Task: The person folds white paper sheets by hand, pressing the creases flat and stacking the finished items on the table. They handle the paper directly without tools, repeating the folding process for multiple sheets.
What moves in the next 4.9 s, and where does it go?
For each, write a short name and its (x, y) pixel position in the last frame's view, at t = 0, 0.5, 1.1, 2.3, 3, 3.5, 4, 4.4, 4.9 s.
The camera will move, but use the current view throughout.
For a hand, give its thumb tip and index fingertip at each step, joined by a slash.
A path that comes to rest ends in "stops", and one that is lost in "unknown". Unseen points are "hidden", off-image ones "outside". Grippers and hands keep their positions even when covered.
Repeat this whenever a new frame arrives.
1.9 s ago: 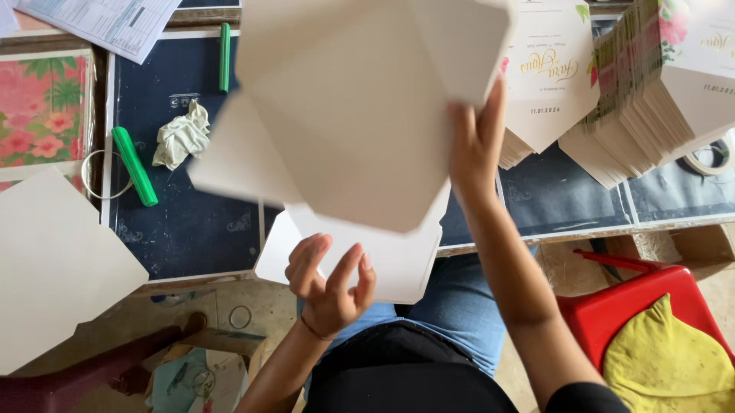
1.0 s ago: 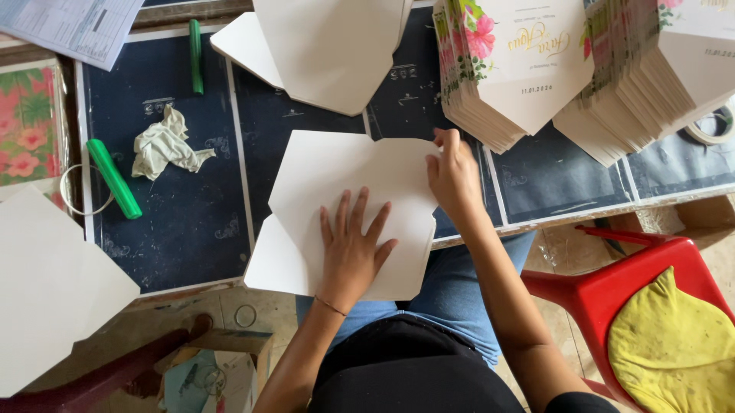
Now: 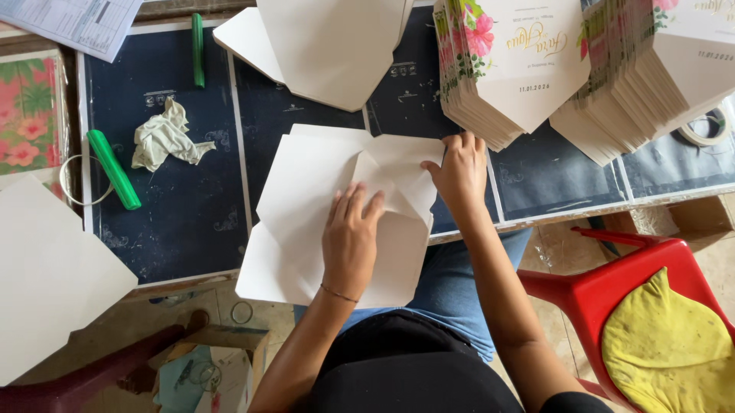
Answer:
white die-cut envelope sheets: (338, 220) (333, 220) (344, 199) (327, 54) stops
white die-cut envelope sheets: hidden hidden hidden (345, 208) (343, 211) (331, 222) (336, 218) (348, 206) (345, 210)
left hand: (384, 213)/(381, 194) (379, 222)/(373, 205) (371, 217)/(363, 190) (399, 228)/(382, 186) (378, 208)/(385, 190) (374, 230)/(369, 202) (373, 222)/(371, 183) (381, 216)/(401, 194) (375, 225)/(384, 199)
right hand: (424, 167)/(447, 144) (356, 194)/(375, 181) (424, 184)/(427, 170) (399, 179)/(400, 162) (424, 163)/(443, 140) (383, 176)/(391, 162) (397, 198)/(417, 154) (426, 175)/(438, 169) (356, 190)/(368, 167)

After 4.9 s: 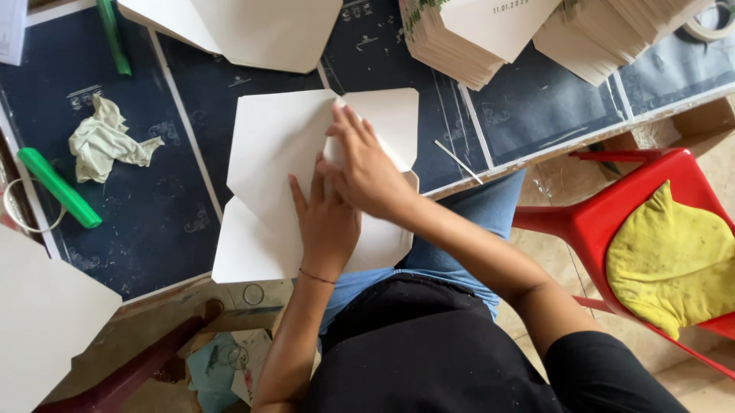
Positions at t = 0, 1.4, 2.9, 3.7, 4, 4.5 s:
left hand: (353, 197)/(356, 168) (361, 202)/(381, 167) (355, 216)/(380, 177) (350, 217)/(378, 175) (357, 216)/(377, 176) (352, 220)/(375, 174)
right hand: (320, 165)/(330, 136) (420, 198)/(415, 175) (398, 105)/(425, 111) (381, 106)/(381, 100) (407, 104)/(420, 75) (389, 89)/(397, 88)

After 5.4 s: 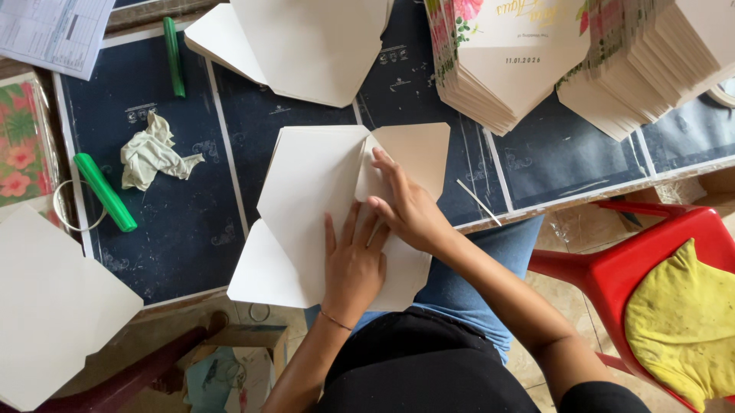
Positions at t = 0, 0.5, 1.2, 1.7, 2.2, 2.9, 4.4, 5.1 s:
white die-cut envelope sheets: (335, 216) (337, 213) (322, 226) (324, 224) (328, 217) (336, 215) (294, 39) (294, 39)
left hand: (373, 252)/(391, 219) (379, 201)/(402, 176) (368, 224)/(375, 203) (373, 231)/(380, 192) (372, 201)/(387, 171) (365, 216)/(386, 190) (375, 231)/(378, 199) (382, 230)/(379, 192)
right hand: (368, 196)/(372, 163) (431, 142)/(459, 113) (357, 196)/(370, 164) (407, 167)/(395, 170) (397, 214)/(400, 179) (428, 236)/(430, 214) (413, 21)/outside (402, 163)/(403, 150)

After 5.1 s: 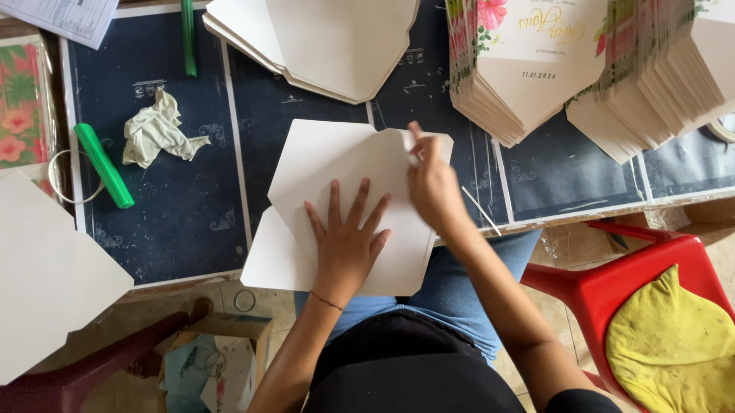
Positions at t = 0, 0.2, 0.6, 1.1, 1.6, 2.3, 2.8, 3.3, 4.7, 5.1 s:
white die-cut envelope sheets: (347, 208) (342, 208) (349, 210) (338, 224) (336, 221) (331, 228) (327, 228) (338, 211) (329, 35) (329, 35)
left hand: (387, 231)/(388, 193) (383, 234)/(343, 182) (393, 216)/(398, 182) (393, 237)/(384, 197) (389, 232)/(392, 189) (378, 230)/(388, 204) (389, 236)/(382, 220) (377, 205)/(374, 167) (393, 227)/(393, 190) (391, 229)/(385, 178)
right hand: (413, 166)/(416, 154) (356, 201)/(376, 185) (436, 164)/(457, 134) (431, 152)/(439, 148) (382, 178)/(373, 156) (435, 161)/(450, 142) (351, 211)/(369, 185) (406, 212)/(417, 182) (421, 164)/(422, 153) (372, 195)/(373, 168)

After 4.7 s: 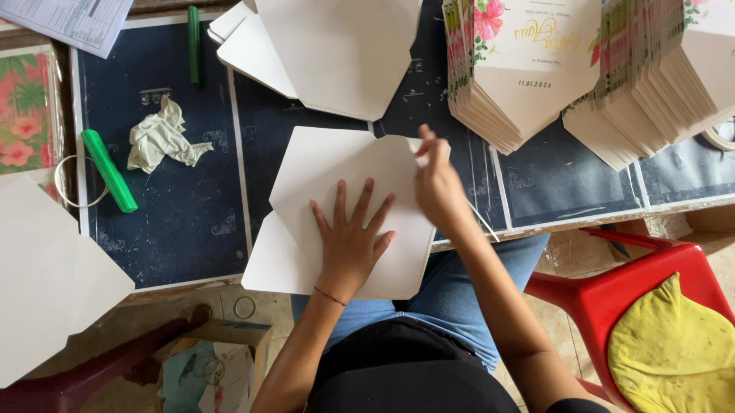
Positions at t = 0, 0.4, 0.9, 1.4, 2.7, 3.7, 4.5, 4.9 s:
white die-cut envelope sheets: (348, 213) (345, 213) (340, 220) (337, 223) (330, 36) stops
white die-cut envelope sheets: hidden hidden hidden hidden (352, 209) (344, 212) (341, 227) (334, 230)
left hand: (393, 233)/(392, 196) (390, 235)/(385, 184) (376, 209)/(389, 191) (382, 228)/(381, 198) (393, 225)/(400, 204) (389, 237)/(376, 180) (390, 235)/(380, 202) (373, 230)/(366, 205)
right hand: (420, 171)/(421, 160) (372, 201)/(373, 175) (429, 168)/(451, 146) (396, 186)/(398, 168) (457, 41)/(480, 8) (366, 203)/(374, 168) (414, 170)/(419, 158) (364, 215)/(377, 164)

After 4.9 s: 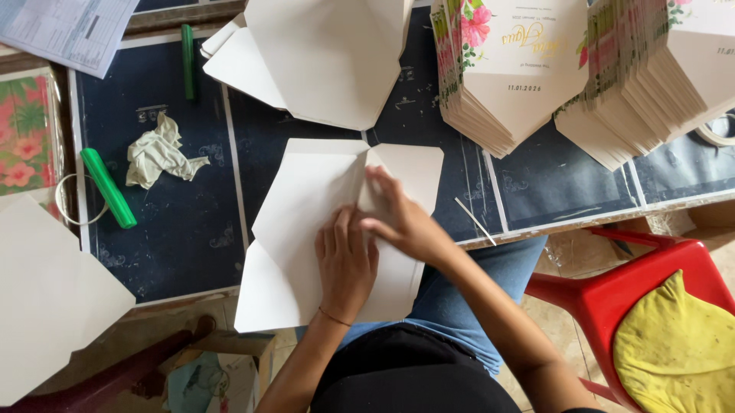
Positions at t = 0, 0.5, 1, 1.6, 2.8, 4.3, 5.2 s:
white die-cut envelope sheets: (331, 240) (340, 193) (309, 72) stops
white die-cut envelope sheets: hidden (382, 302) (382, 302) (345, 222) (341, 230) (329, 247) (331, 241)
left hand: (369, 238)/(361, 214) (355, 236)/(344, 212) (391, 250)/(385, 209) (392, 250)/(384, 212) (385, 213)/(394, 197) (374, 219)/(383, 207) (376, 218)/(384, 187)
right hand: (358, 224)/(371, 173) (427, 160)/(443, 132) (427, 150)/(444, 126) (435, 170)/(446, 152) (428, 177)/(449, 155) (429, 174)/(448, 149) (399, 234)/(414, 195)

